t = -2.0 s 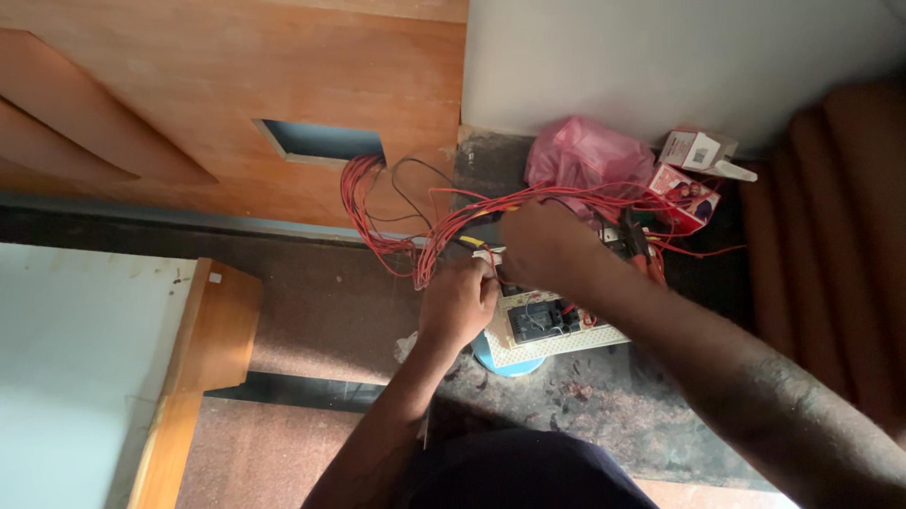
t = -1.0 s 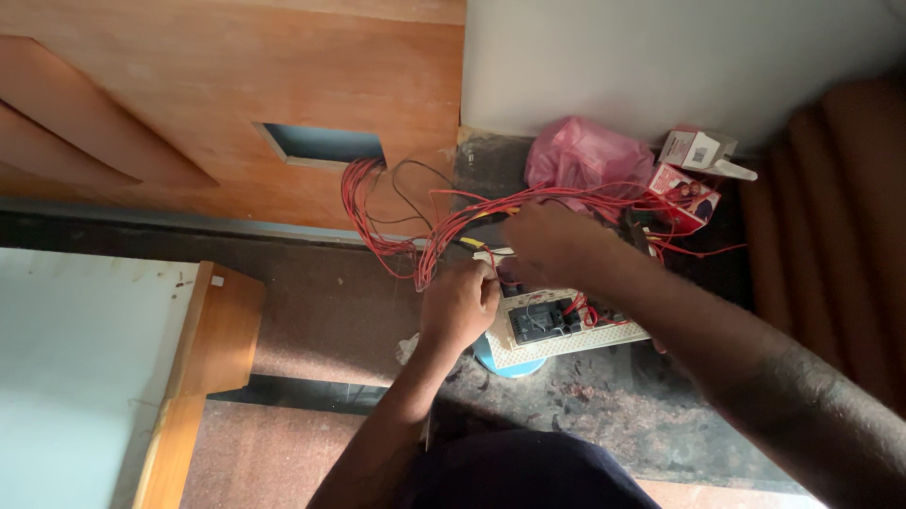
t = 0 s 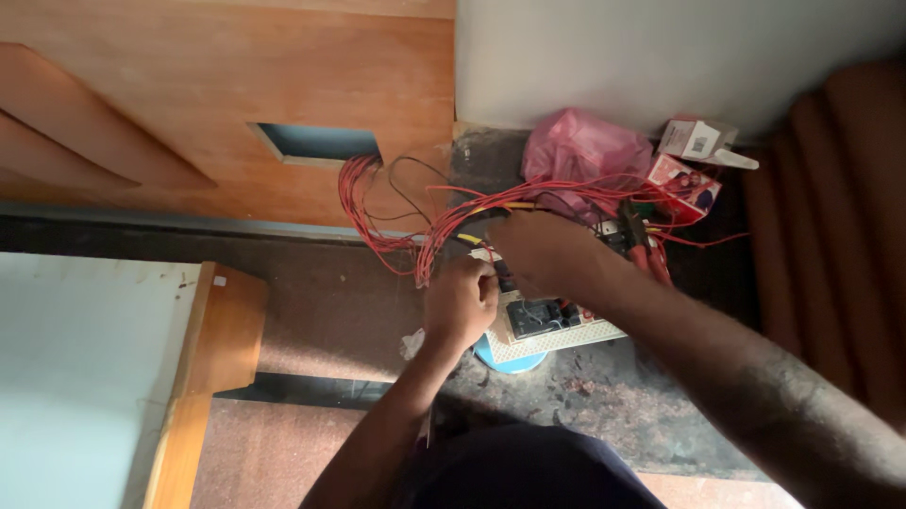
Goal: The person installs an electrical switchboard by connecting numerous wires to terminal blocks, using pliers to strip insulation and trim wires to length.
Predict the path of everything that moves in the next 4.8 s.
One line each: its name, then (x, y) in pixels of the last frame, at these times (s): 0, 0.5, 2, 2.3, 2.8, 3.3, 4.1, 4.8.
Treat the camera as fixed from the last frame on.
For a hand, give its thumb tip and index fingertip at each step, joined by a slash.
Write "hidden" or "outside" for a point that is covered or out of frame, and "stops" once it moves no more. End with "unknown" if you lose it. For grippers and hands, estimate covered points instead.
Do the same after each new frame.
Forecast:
left hand: (489, 278)/(487, 284) (493, 278)/(493, 275) (493, 278)/(491, 273) (493, 280)/(491, 275) (490, 280)/(488, 276) (491, 279)/(487, 273) (492, 281)/(490, 274) (518, 281)/(503, 266)

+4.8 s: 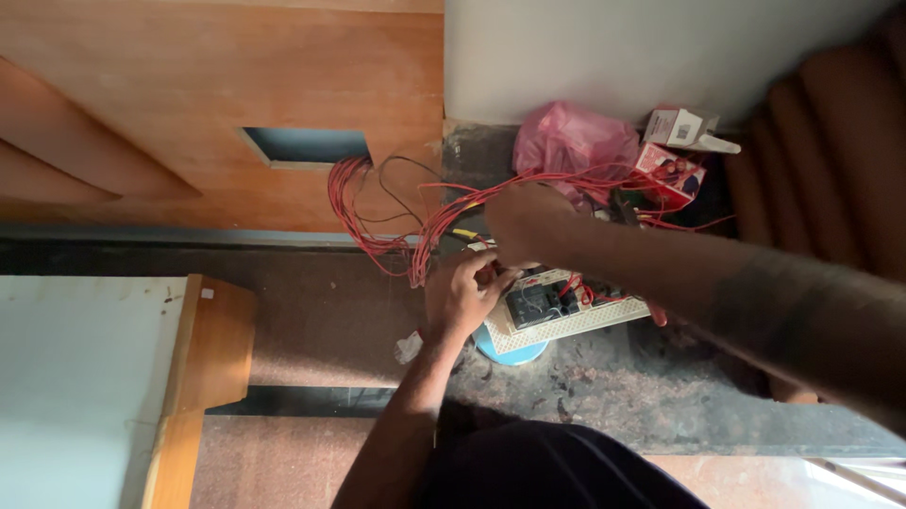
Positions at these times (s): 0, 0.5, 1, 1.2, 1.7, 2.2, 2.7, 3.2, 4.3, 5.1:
left hand: (515, 274)/(499, 260) (516, 273)/(506, 260) (512, 274)/(498, 269) (517, 273)/(497, 266) (513, 273)/(500, 263) (519, 276)/(498, 267) (519, 276)/(504, 258) (514, 279)/(506, 263) (495, 282)/(477, 284) (507, 280)/(485, 277)
right hand: (514, 260)/(516, 237) (513, 258)/(510, 237) (515, 273)/(509, 251) (496, 272)/(500, 242) (515, 274)/(514, 251) (508, 279)/(522, 261) (519, 264)/(521, 245) (510, 275)/(514, 246) (488, 271)/(485, 258) (501, 282)/(496, 262)

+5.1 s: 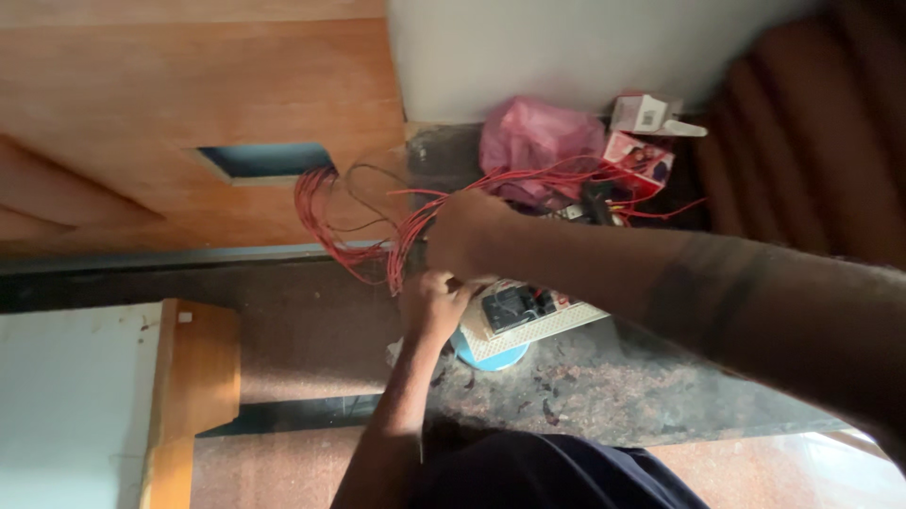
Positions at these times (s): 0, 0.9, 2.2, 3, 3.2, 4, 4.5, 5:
bundle of red and grey wires: (401, 247) (401, 247) (401, 247) (401, 247) (401, 247) (401, 247) (401, 247) (413, 231)
red-handled pliers: (599, 212) (599, 212) (599, 212) (599, 212) (599, 212) (611, 231) (648, 332) (602, 348)
yellow tester screwdriver: hidden hidden hidden (559, 347) (580, 326) (576, 296) stops
white switchboard with black switches: (531, 294) (532, 288) (524, 295) (542, 271) (542, 269) (547, 264) (563, 268) (563, 268)
left hand: (482, 280)/(461, 278) (495, 277)/(479, 259) (491, 280)/(478, 261) (492, 277)/(473, 254) (492, 278)/(474, 253) (488, 278)/(472, 252) (471, 294)/(468, 273) (417, 236)/(406, 221)
right hand: (472, 283)/(466, 264) (485, 276)/(477, 248) (487, 266)/(504, 258) (555, 360)/(551, 342) (561, 334)/(557, 314) (596, 262)/(624, 231) (663, 360)/(668, 311) (619, 355)/(602, 326)

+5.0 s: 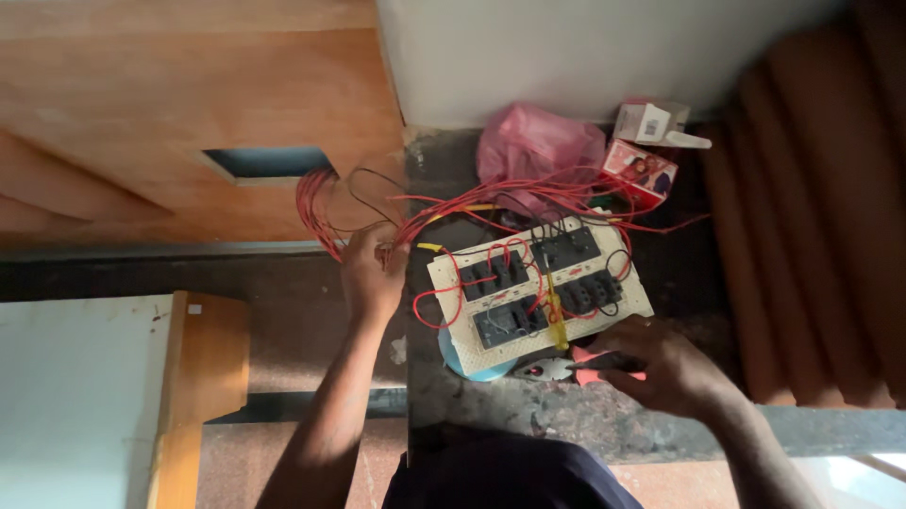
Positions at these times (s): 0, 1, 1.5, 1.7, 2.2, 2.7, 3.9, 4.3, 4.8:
bundle of red and grey wires: (402, 238) (437, 183) (478, 176) (426, 141) (281, 138) (27, 255) (55, 314) (434, 233) (310, 280)
yellow-taped wires: (429, 246) (429, 246) (429, 246) (429, 246) (429, 246) (429, 246) (429, 246) (472, 309) (531, 395)
left hand: (403, 246)/(391, 230) (452, 190)/(449, 190) (485, 232)/(455, 234) (421, 184)/(420, 216) (254, 191)/(278, 238) outside outside (441, 267)/(467, 255) (328, 293)/(328, 335)
right hand: (600, 378)/(584, 347) (535, 164)/(516, 162) (669, 140)/(627, 115) (614, 134)/(577, 123) (479, 204)/(499, 147) (492, 221)/(493, 209) (603, 269)/(585, 260) (565, 389)/(541, 372) (548, 395)/(566, 408)

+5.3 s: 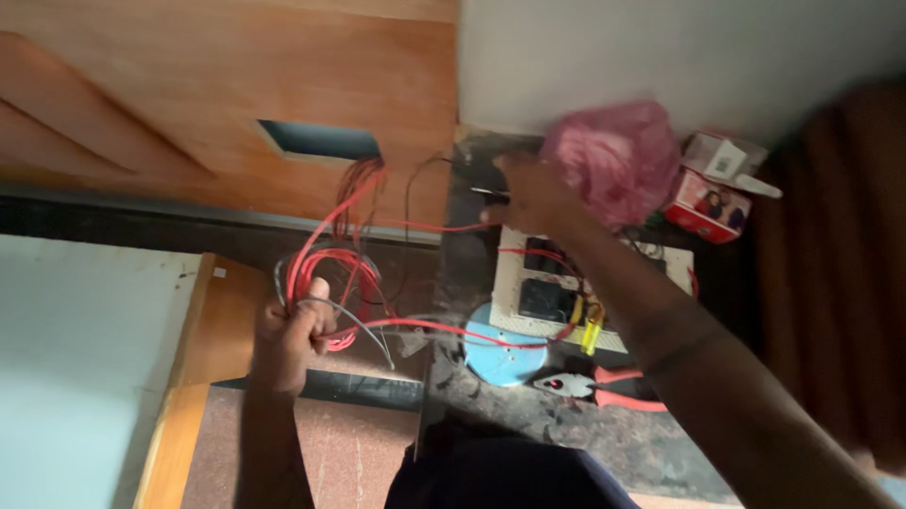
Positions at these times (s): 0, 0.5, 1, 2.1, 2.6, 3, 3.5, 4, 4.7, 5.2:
bundle of red and grey wires: (319, 269) (307, 277) (287, 272) (297, 265) (291, 262) (291, 261) (291, 263) (279, 266) (276, 266) (281, 259)
yellow-taped wires: (575, 314) (575, 314) (575, 314) (580, 383) (579, 380) (594, 396) (585, 395) (539, 324) stops
long red and black wire pair: (481, 225) (467, 191) (509, 146) (516, 160) (516, 160) (516, 160) (516, 160) (524, 167) (558, 70) (677, 84)
left hand: (319, 286)/(316, 330) (313, 295)/(300, 334) (288, 298)/(273, 341) (290, 279)/(285, 316) (270, 279)/(274, 323) (280, 276)/(283, 314) (275, 279)/(280, 318) (256, 288)/(263, 334) (248, 287)/(260, 332) (235, 280)/(249, 320)
right hand: (482, 216)/(494, 152) (476, 197)/(482, 194) (576, 169)/(575, 160) (587, 402)/(587, 367) (586, 399)/(592, 370) (581, 417)/(581, 399) (565, 412)/(584, 399) (519, 193)/(545, 162) (693, 61)/(695, 92) (887, 67)/(856, 90)

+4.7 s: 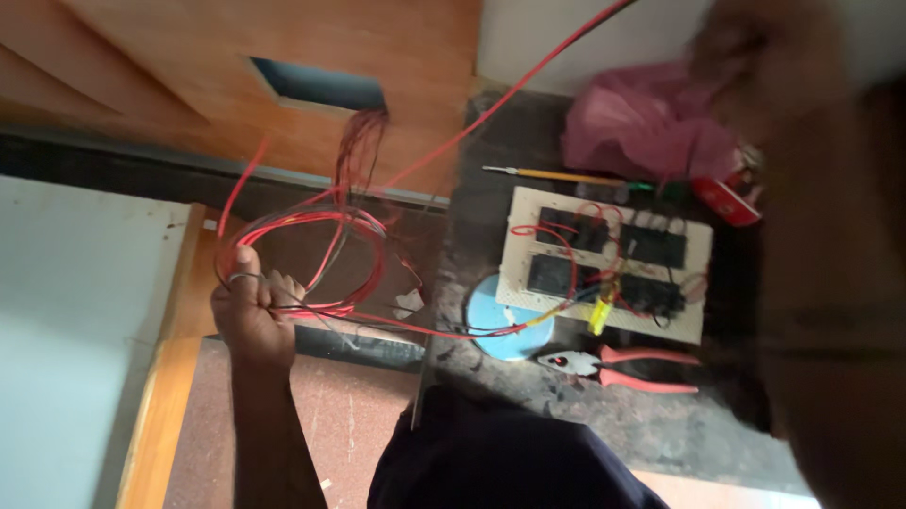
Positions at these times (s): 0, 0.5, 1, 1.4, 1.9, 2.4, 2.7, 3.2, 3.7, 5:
bundle of red and grey wires: (269, 233) (274, 226) (273, 241) (274, 238) (278, 237) (274, 242) (253, 250) (230, 257) (211, 253) (235, 328)
yellow-taped wires: (538, 320) (538, 320) (538, 320) (538, 320) (538, 320) (511, 331) (638, 235) (732, 251) (712, 231) (635, 134)
long red and black wire pair: (595, 23) (724, 46) (597, 55) stops
left hand: (238, 255)/(252, 303) (223, 248)/(240, 291) (227, 264)/(240, 310) (230, 256)/(242, 308) (248, 251)/(258, 294) (233, 255)/(251, 298) (203, 269)/(242, 282) (172, 284)/(214, 312) (142, 291)/(195, 319) (199, 392)/(146, 384)
right hand: (753, 18)/(749, 57) outside (734, 106)/(739, 63) (648, 332)/(638, 309) (674, 279)/(670, 264) (498, 338)/(497, 324) (643, 236)/(632, 234) (831, 234)/(792, 234) (764, 199)/(750, 203) (579, 304)/(565, 269)

